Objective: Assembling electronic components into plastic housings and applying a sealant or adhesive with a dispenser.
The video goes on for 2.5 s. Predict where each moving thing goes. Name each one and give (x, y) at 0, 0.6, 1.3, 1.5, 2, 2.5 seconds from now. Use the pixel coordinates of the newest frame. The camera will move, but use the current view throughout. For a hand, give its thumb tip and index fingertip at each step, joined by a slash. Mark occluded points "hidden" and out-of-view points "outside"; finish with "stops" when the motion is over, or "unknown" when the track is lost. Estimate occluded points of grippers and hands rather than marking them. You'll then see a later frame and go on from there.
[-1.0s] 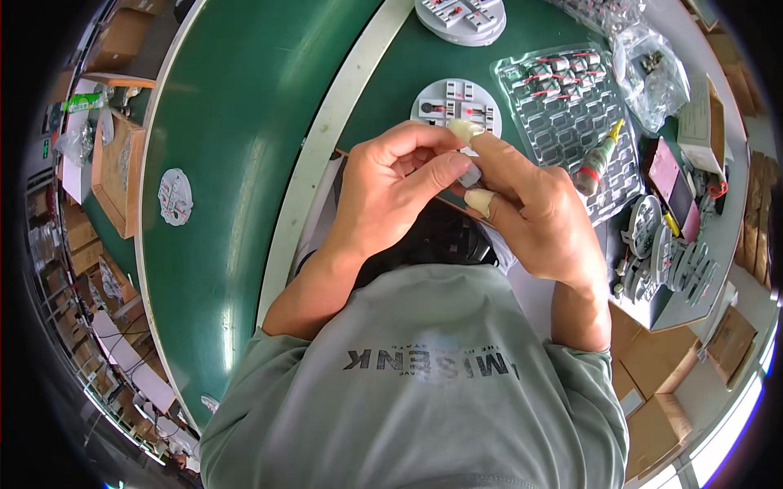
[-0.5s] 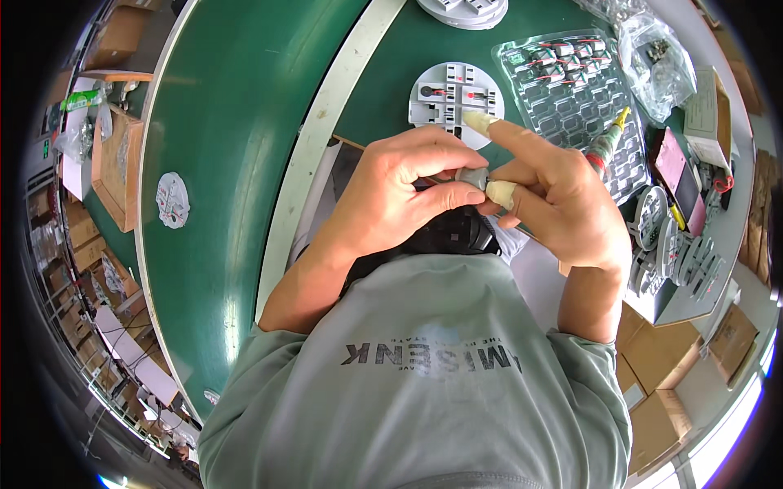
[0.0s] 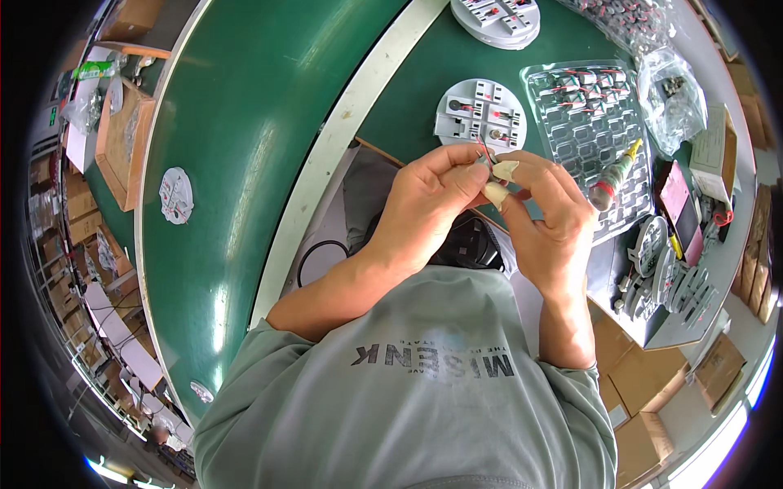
small gray electronic component with wires: (486, 166) (447, 124) (435, 113) stops
glue dispenser with red collar and yellow end: (614, 177) (614, 177) (617, 169) (617, 160) (480, 99) (533, 77)
round gray plastic housing: (481, 117) (470, 123) (468, 113) (467, 109) (457, 105) (442, 94)
left hand: (477, 169)/(491, 155) (454, 157)/(458, 76) (452, 157)/(451, 72) (451, 152)/(446, 70) (454, 149)/(437, 71) (440, 139)/(425, 60)
right hand: (493, 191)/(502, 165) (467, 136)/(455, 123) (604, 157)/(640, 141) (598, 160)/(634, 147) (442, 116)/(476, 77) (486, 89)/(526, 55)

